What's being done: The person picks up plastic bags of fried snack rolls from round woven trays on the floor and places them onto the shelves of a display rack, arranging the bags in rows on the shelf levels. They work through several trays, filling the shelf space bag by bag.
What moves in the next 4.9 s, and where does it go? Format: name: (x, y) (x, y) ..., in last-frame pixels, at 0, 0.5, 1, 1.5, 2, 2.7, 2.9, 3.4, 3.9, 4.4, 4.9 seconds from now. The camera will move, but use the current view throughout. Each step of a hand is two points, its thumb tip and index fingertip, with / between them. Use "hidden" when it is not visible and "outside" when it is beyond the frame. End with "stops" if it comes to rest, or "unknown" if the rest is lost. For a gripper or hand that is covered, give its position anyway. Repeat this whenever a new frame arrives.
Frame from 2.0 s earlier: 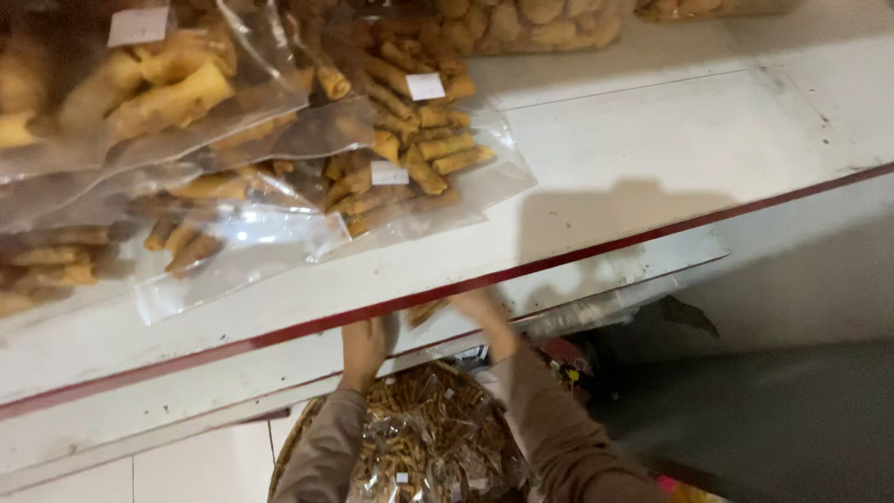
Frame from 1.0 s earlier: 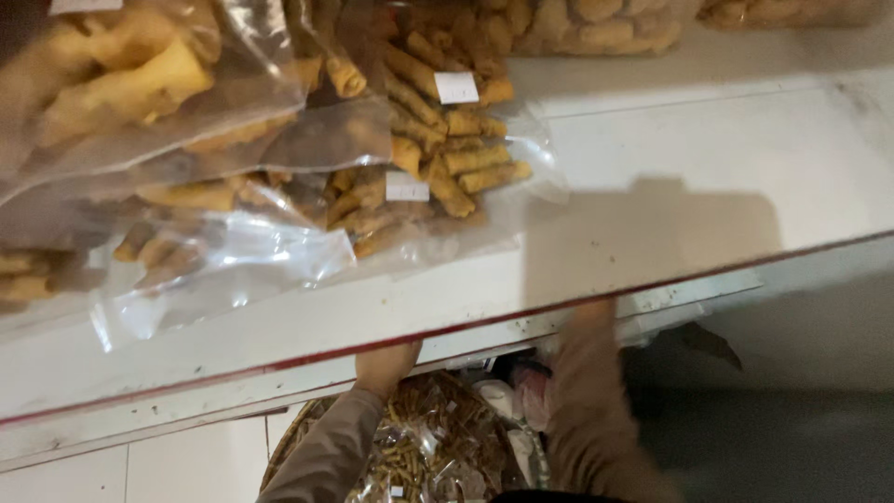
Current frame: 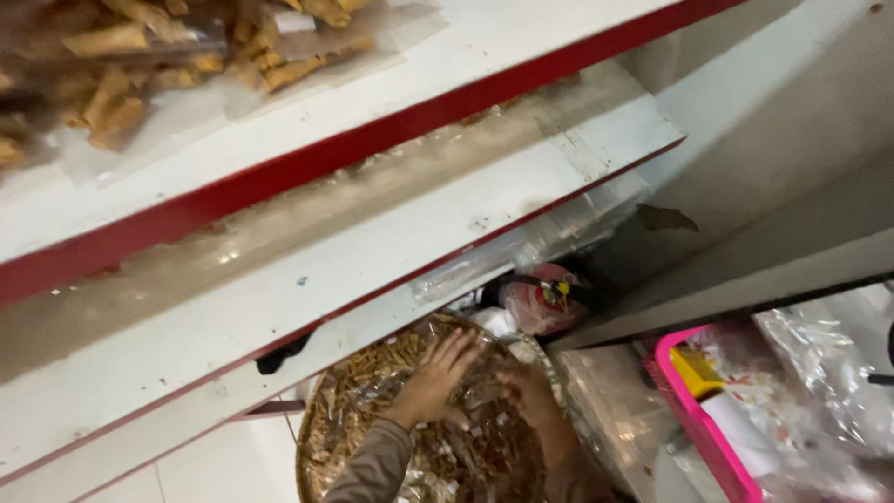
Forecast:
clear bag of fried snack rolls: (485, 384) (487, 230) (547, 168) hidden hidden hidden hidden hidden hidden hidden hidden
clear bag of fried snack rolls: hidden hidden hidden hidden hidden (486, 380) (491, 390) (493, 392) (490, 367) (487, 301) (467, 246)
left hand: (470, 408)/(478, 337) (487, 265)/(480, 250) (443, 218)/(407, 202) (436, 249)/(428, 236) (439, 229)/(406, 229) (484, 423)/(452, 399) (502, 429)/(467, 395) (458, 363)/(438, 366) (482, 369)/(476, 364) (480, 310)/(449, 287) (481, 281)/(445, 252)
right hand: (500, 367)/(501, 355) (511, 271)/(518, 256) (571, 135)/(558, 125) (580, 40)/(586, 36) (528, 199)/(566, 188) (498, 394)/(525, 367) (502, 396)/(523, 382) (505, 398)/(513, 392) (554, 364)/(550, 357) (482, 235)/(494, 209) (502, 267)/(493, 245)

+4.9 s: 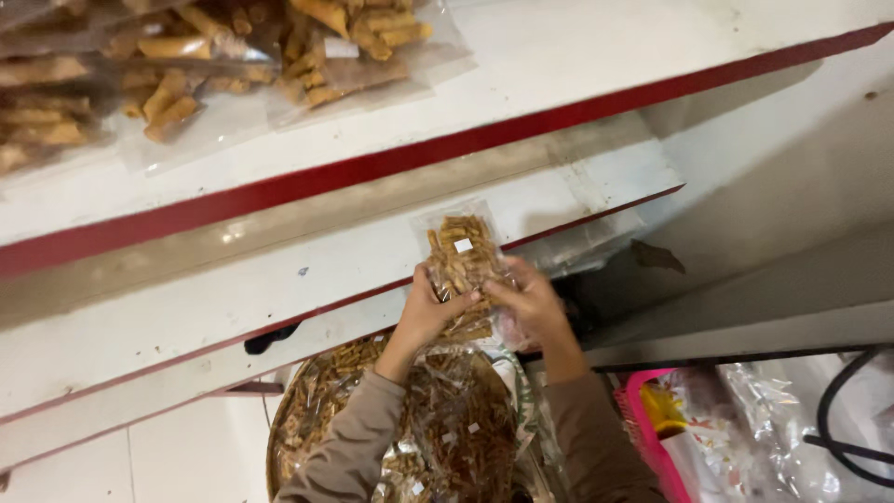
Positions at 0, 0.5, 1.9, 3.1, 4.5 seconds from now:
clear bag of fried snack rolls: (464, 258) (472, 218) hidden hidden hidden
left hand: (473, 294)/(442, 261) (471, 211)/(448, 209) (443, 246)/(444, 239) (454, 223)/(453, 216) (456, 254)/(455, 244)
right hand: (494, 284)/(489, 261) (507, 195)/(510, 192) (498, 206)/(506, 198) (612, 83)/(619, 82) (596, 13)/(595, 18)

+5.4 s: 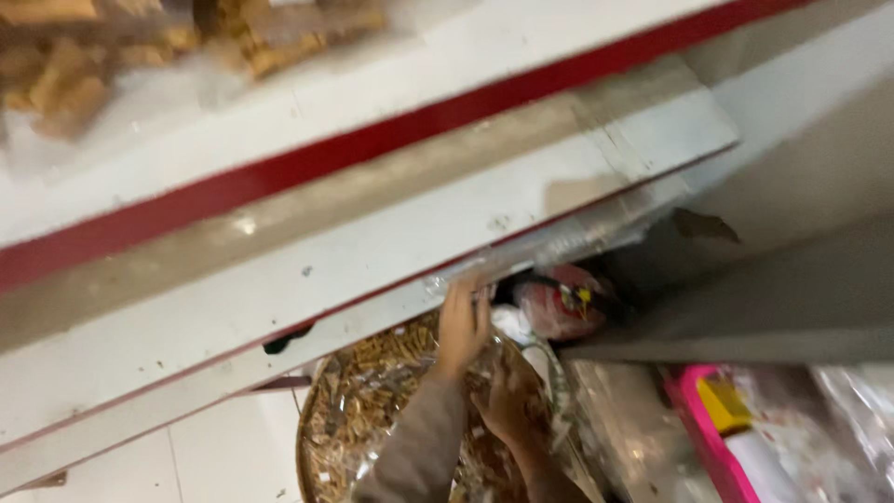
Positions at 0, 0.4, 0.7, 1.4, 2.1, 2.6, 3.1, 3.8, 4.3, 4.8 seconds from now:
clear bag of fried snack rolls: hidden (487, 397) (493, 408) (483, 398) (474, 246) (469, 186) hidden hidden hidden hidden
left hand: (482, 298)/(477, 282) (430, 412)/(394, 418) (463, 417)/(410, 454) (459, 408)/(470, 390) (439, 267)/(469, 238) (452, 173)/(465, 157) (421, 222)/(404, 203) (442, 236)/(418, 219) (444, 253)/(439, 233) (461, 426)/(421, 395)
right hand: (473, 382)/(499, 352) (483, 404)/(515, 364) (478, 425)/(510, 403) (480, 404)/(492, 370) (489, 278)/(523, 233) (467, 229)/(470, 153) (514, 106)/(529, 60) (549, 87)/(559, 45) (558, 198)/(588, 172) (478, 415)/(500, 383)

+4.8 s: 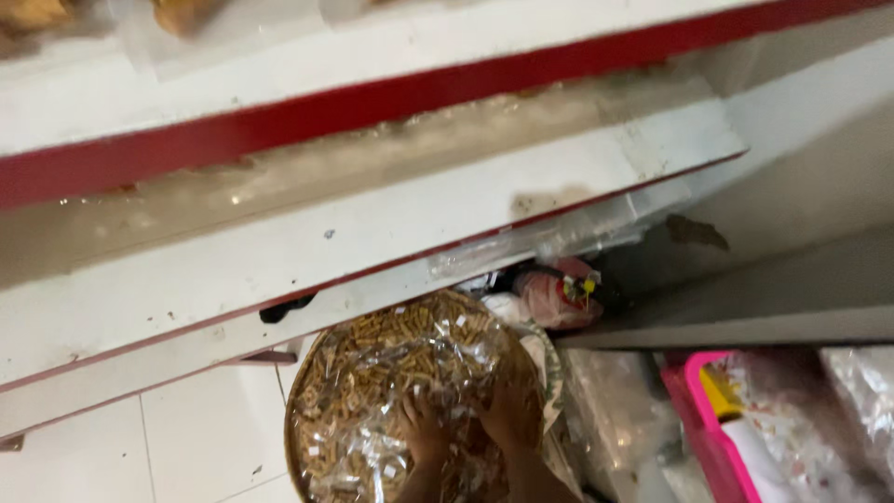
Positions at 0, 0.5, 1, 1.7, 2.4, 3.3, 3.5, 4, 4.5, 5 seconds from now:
clear bag of fried snack rolls: hidden (483, 403) (512, 389) (493, 407) (467, 431) (472, 417) (500, 414) (514, 435) (472, 389) (502, 405)
clear bag of fried snack rolls: hidden (416, 379) (405, 372) hidden hidden hidden (468, 432) (465, 399) (463, 374) (461, 354)
left hand: (452, 409)/(414, 376) (435, 376)/(421, 370) (398, 405)/(395, 366) (473, 445)/(468, 378) (415, 405)/(421, 379) (412, 400)/(483, 348) (397, 389)/(483, 337) (496, 408)/(510, 358) (407, 369)/(468, 333) (445, 353)/(472, 341)
right hand: (470, 399)/(492, 369) (473, 430)/(474, 392) (550, 398)/(536, 375) (482, 348)/(513, 292) (487, 413)/(499, 349) (511, 382)/(524, 321) (523, 382)/(530, 323) (528, 360)/(487, 352) (482, 319)/(499, 274) (496, 363)/(497, 337)

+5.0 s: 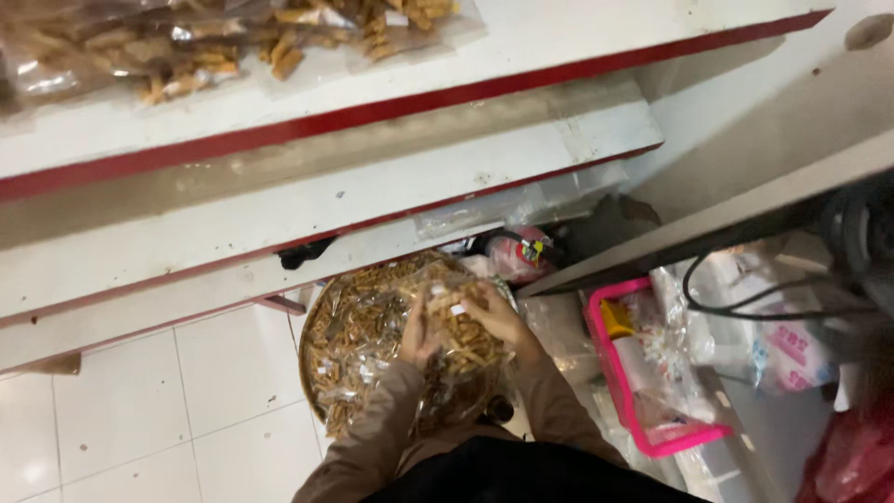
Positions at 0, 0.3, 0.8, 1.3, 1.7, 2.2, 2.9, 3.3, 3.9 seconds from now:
clear bag of fried snack rolls: (465, 328) (460, 289) (503, 141) hidden hidden hidden hidden hidden hidden
clear bag of fried snack rolls: (436, 291) (412, 249) (392, 236) (360, 332) (383, 306) (415, 193) hidden hidden hidden
left hand: (424, 289)/(445, 282) (424, 261)/(433, 252) (391, 235)/(393, 228) (363, 342)/(351, 334) (379, 316)/(365, 307) (412, 197)/(408, 181) (390, 336)/(376, 330) (404, 365)/(353, 348) (365, 328)/(364, 337)
right hand: (461, 297)/(464, 281) (488, 299)/(472, 289) (515, 124)/(511, 125) (490, 71)/(520, 39) (478, 83)/(517, 39) (441, 230)/(418, 187) (456, 80)/(462, 60) (440, 321)/(452, 300) (444, 357)/(469, 342)

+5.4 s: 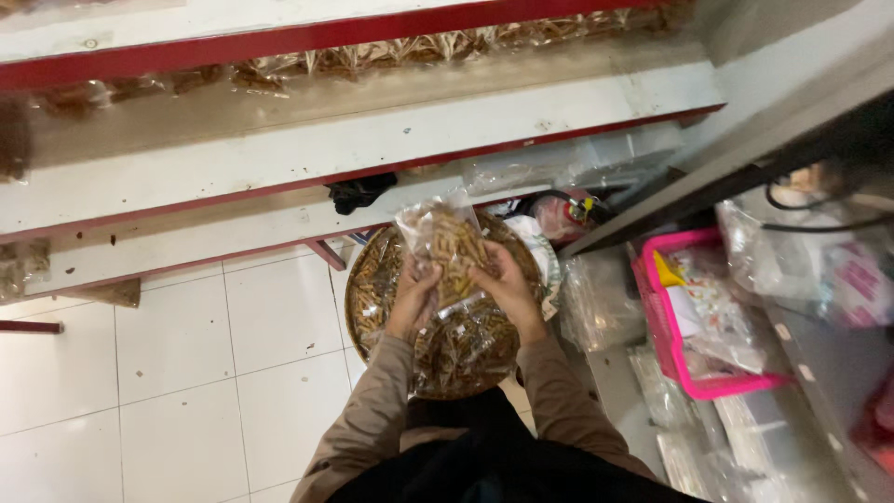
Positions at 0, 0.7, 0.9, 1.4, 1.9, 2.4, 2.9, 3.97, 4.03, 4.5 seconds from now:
clear bag of fried snack rolls: (447, 249) (449, 228) (442, 230) (422, 236) (435, 187) hidden hidden hidden hidden hidden
clear bag of fried snack rolls: hidden hidden hidden (378, 182) (385, 162) (388, 158) (386, 154) (382, 159) (383, 154) hidden
left hand: (440, 269)/(423, 237) (402, 259)/(447, 222) (391, 260)/(432, 221) (403, 232)/(400, 208) (410, 186)/(392, 165) (377, 165)/(378, 159) (369, 165)/(374, 154) (384, 182)/(386, 170) (374, 178)/(378, 162) (385, 210)/(379, 196)
right hand: (472, 272)/(479, 244) (479, 281)/(467, 270) (463, 293)/(447, 277) (452, 237)/(457, 212) (453, 215)/(457, 199) (465, 30)/(463, 25) (454, 4)/(461, 2) (413, 157)/(393, 156) (413, 154)/(399, 148) outside

